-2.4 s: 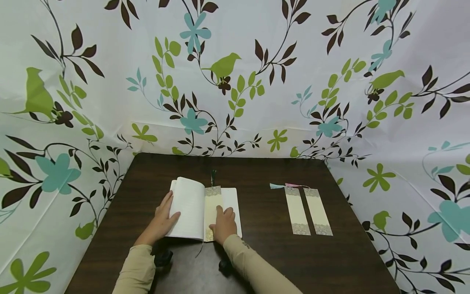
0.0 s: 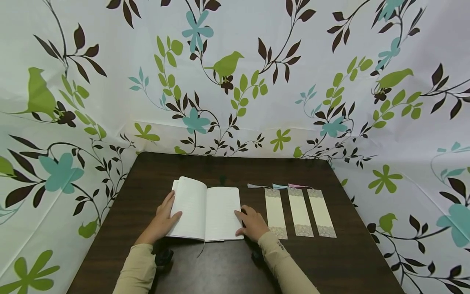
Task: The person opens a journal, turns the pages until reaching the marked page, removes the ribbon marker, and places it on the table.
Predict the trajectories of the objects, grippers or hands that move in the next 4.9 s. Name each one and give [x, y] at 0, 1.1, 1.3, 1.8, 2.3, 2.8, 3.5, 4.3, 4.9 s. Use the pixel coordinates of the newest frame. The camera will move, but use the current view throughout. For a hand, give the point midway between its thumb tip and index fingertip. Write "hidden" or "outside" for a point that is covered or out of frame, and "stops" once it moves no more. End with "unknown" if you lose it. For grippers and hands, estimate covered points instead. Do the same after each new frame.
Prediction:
right hand: [233, 226] [209, 221] [197, 235] [196, 237] [219, 229] [233, 227] [225, 218] [208, 215] [198, 215]

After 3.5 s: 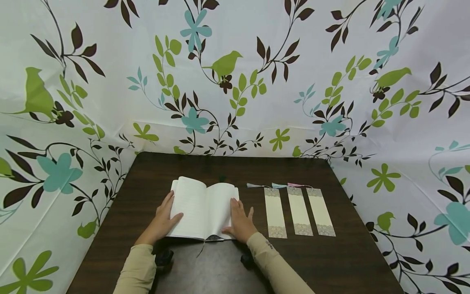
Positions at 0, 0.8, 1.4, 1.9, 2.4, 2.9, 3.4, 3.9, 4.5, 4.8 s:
pale green bookmark with dark green tassel: hidden hidden [217, 207] [217, 207] [217, 207] [213, 213] [213, 212] [244, 213] [251, 213] [251, 212]
right hand: [224, 217] [207, 215] [197, 214] [206, 214] [193, 227] [213, 215] [212, 215] [243, 216] [252, 217] [252, 214]

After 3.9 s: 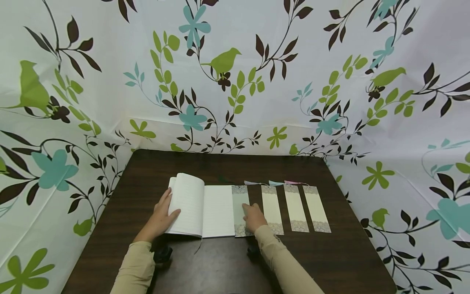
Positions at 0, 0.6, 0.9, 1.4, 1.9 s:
black journal with white pages: [203, 208] [203, 208] [206, 208] [223, 210] [222, 210]
left hand: [172, 203] [172, 203] [175, 198] [225, 234] [222, 236]
right hand: [240, 213] [249, 214] [250, 211] [246, 207] [230, 221]

